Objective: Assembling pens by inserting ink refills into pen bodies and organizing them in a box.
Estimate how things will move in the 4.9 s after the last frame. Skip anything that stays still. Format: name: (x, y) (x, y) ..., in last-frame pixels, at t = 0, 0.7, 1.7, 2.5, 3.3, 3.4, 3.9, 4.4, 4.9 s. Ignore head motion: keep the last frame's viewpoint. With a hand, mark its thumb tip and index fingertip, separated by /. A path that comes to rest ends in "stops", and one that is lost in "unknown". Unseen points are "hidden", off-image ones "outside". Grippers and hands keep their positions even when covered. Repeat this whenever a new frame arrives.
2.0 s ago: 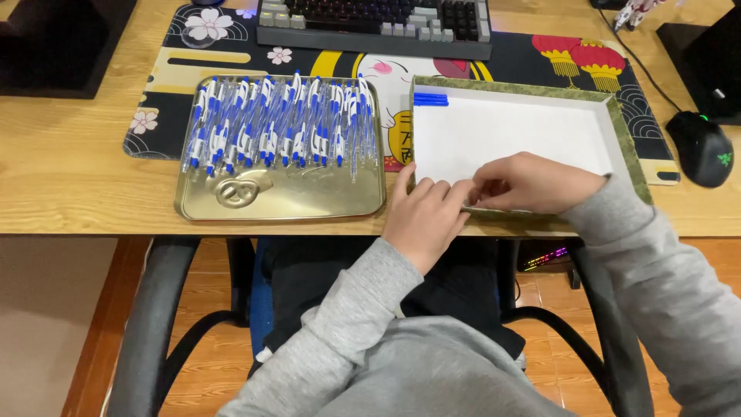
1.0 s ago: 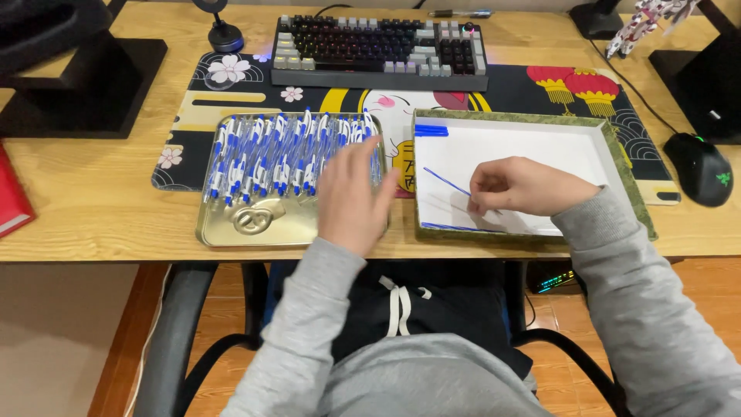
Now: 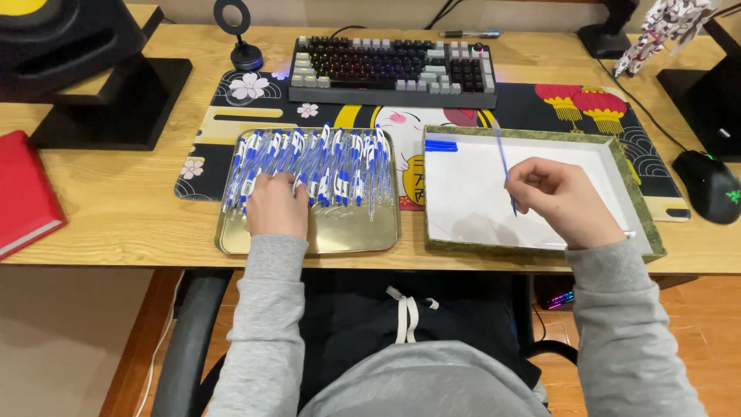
blue ink refill: (506, 171) (538, 183) (438, 225) (482, 216) (499, 208) (498, 207) (531, 192) (535, 197) (541, 147)
clear pen body with white clip: hidden (390, 211) (394, 223) (416, 241) (447, 230) (447, 226) (454, 247) (467, 261) (443, 257)
blue pen plunger: hidden (360, 163) (397, 167) (412, 179) (432, 177) (429, 186) (453, 196) (486, 220) (531, 177)
left hand: (300, 185)/(291, 178) (372, 182)/(357, 138) (404, 184)/(406, 167) (422, 196)/(416, 180) (453, 213)/(439, 186) (453, 212)/(440, 188) (464, 230)/(452, 206) (478, 251)/(482, 235) (455, 238)/(457, 220)
right hand: (507, 184)/(510, 192) (510, 198)/(506, 192) (456, 243)/(432, 237) (464, 214)/(448, 212) (472, 205)/(454, 208) (475, 201)/(451, 207) (515, 185)/(484, 181) (495, 207)/(489, 205) (521, 171)/(520, 164)

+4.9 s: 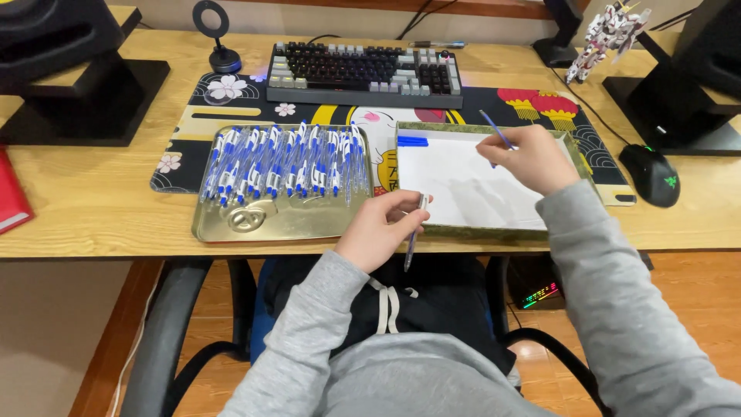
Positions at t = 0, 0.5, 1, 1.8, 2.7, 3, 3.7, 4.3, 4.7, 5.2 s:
blue ink refill: (499, 132) (431, 130) (427, 142) (455, 97) (556, 133) (547, 160) (540, 175) (503, 118) (523, 94) (473, 167)
clear pen body with white clip: (415, 233) (411, 230) (413, 229) (425, 108) (535, 155) (531, 183) (543, 194) (534, 210) stops
blue pen plunger: (493, 162) (410, 150) stops
blue ink refill: hidden hidden hidden (414, 165) (409, 147) (405, 147) (396, 144) (450, 165) (462, 186) (468, 201)
left hand: (425, 213)/(427, 199) (423, 211)/(427, 198) (412, 205)/(413, 178) (407, 190)/(417, 185) (398, 192)/(409, 187) (395, 191)/(405, 185) (389, 189)/(400, 183) (422, 200)/(428, 199) (425, 203)/(426, 207) (430, 209)/(428, 211)
right hand: (483, 154)/(482, 149) (427, 150)/(422, 148) (428, 158)/(416, 153) (423, 121)/(420, 118) (536, 158)/(539, 173) (533, 182)/(538, 189) (541, 192)/(536, 191) (492, 130)/(474, 134) (501, 106)/(495, 109) (465, 189)/(464, 184)

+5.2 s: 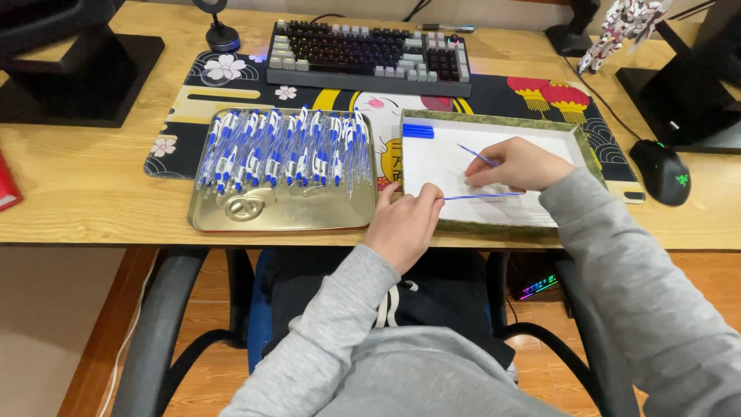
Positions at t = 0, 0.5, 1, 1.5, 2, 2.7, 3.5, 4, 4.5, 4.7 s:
blue ink refill: (484, 160) (586, 99) hidden hidden hidden (560, 119) (492, 143) (465, 172) (475, 178) (472, 186)
blue ink refill: (479, 196) (469, 199) (454, 203) (458, 210) hidden hidden hidden hidden hidden hidden
clear pen body with white clip: hidden hidden hidden hidden hidden hidden (427, 131) (445, 183) (412, 193) (412, 192)
blue pen plunger: hidden hidden hidden hidden hidden hidden hidden (466, 150) (417, 136) (411, 139)
left hand: (439, 204)/(437, 205) (438, 207)/(436, 212) (432, 202)/(424, 213) (445, 230)/(433, 225) (435, 231)/(419, 231) (336, 190)/(324, 173) (392, 156)/(394, 148) (445, 190)/(456, 194) (416, 173)/(412, 167) (415, 170)/(413, 164)
right hand: (474, 182)/(474, 177) (576, 119)/(582, 116) (570, 166)/(592, 143) (561, 139)/(602, 136) (560, 147)/(595, 140) (558, 130)/(542, 149) (489, 152)/(470, 145) (451, 179)/(441, 186) (451, 172)/(436, 177) (441, 178)/(426, 176)

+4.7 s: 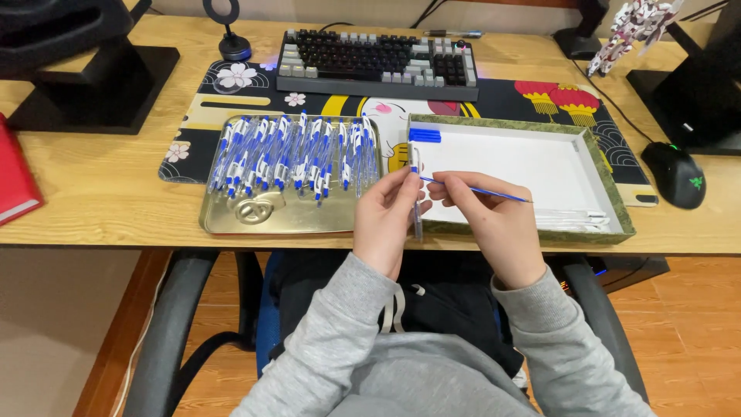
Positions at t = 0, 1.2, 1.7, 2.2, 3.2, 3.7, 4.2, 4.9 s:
blue ink refill: (475, 189) (480, 182) (502, 170) (523, 175) (433, 131) (439, 140) (438, 136) (488, 106)
clear pen body with white clip: (416, 195) (433, 197) (414, 195) (436, 225) (430, 227) (430, 227) (428, 227) (407, 143)
blue pen plunger: (415, 142) (427, 161) (422, 149) (463, 181) (420, 150) (421, 144) stops
left hand: (418, 174)/(417, 167) (438, 193)/(428, 177) (425, 187)/(410, 172) (448, 222)/(446, 209) (436, 213)/(442, 207) (436, 212)/(442, 208) (434, 206)/(435, 194) (371, 162)/(370, 159)
right hand: (444, 181)/(429, 179) (457, 173)/(436, 178) (484, 165)/(458, 160) (475, 172)/(463, 168) (421, 146)/(419, 135) (433, 155)/(422, 152) (436, 151)/(425, 146) (441, 133)/(433, 125)

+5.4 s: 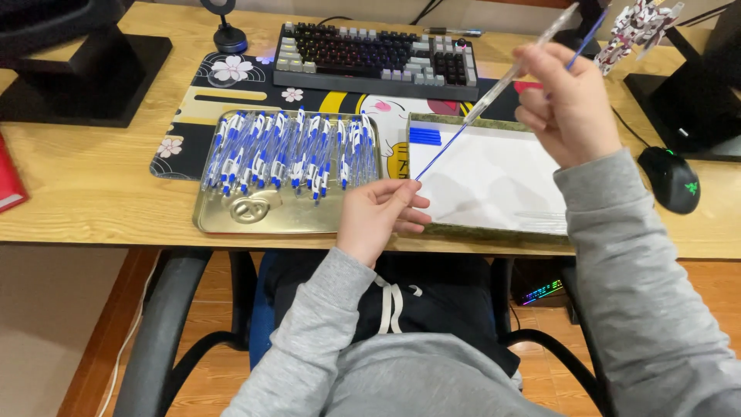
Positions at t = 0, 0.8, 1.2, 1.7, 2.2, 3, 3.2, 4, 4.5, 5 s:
blue ink refill: (585, 43) (549, 84) (638, 91) (577, 130) (589, 135) (600, 104) (581, 117) (485, 154) (434, 174) (456, 171)
clear pen body with white clip: (520, 66) (528, 105) (642, 118) (598, 149) (603, 147) (607, 115) (593, 125) (438, 180) (437, 186) (465, 189)
blue ink refill: (442, 152) (446, 152) (443, 207) (448, 215) (460, 225) hidden hidden hidden hidden hidden
left hand: (417, 185)/(423, 187) (412, 186)/(417, 193) (416, 203)/(414, 203) (413, 210)/(417, 208) (454, 246)/(448, 220) (442, 239)/(451, 219) (444, 239)/(451, 220) (444, 236)/(449, 221) (432, 235)/(447, 222) (433, 236)/(448, 222)
right hand: (522, 53)/(521, 62) (493, 99)/(494, 106) (603, 115)/(619, 133) (571, 157)/(596, 161) (562, 162)/(599, 140) (600, 118)/(602, 137) (586, 127)/(574, 99) (466, 192)/(448, 180) (437, 196)/(427, 186) (463, 194)/(461, 186)

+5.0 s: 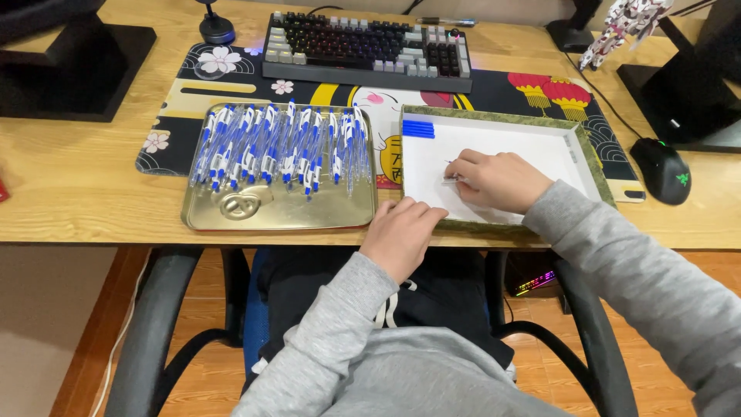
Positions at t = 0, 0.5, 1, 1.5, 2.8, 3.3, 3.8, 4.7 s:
blue ink refill: (450, 163) (498, 150) (536, 167) (563, 175) hidden (520, 149) (526, 173) (480, 190)
clear pen body with white clip: (461, 182) (509, 185) (549, 201) (560, 207) (579, 211) stops
clear pen with blue plunger and white clip: hidden hidden hidden hidden hidden (431, 169) (456, 209) (421, 180)
left hand: (428, 230)/(443, 216) (428, 227)/(442, 217) (435, 228)/(445, 217) (437, 228)/(445, 217) (318, 179)/(309, 179) (421, 181)/(419, 169) (456, 199)/(447, 183) (420, 170)/(404, 161)
right hand: (458, 186)/(456, 178) (490, 175)/(487, 170) (524, 197)/(526, 198) (542, 200)/(545, 203) (566, 160)/(548, 159) (514, 165)/(513, 104) (538, 143)/(483, 174) (443, 184)/(433, 175)

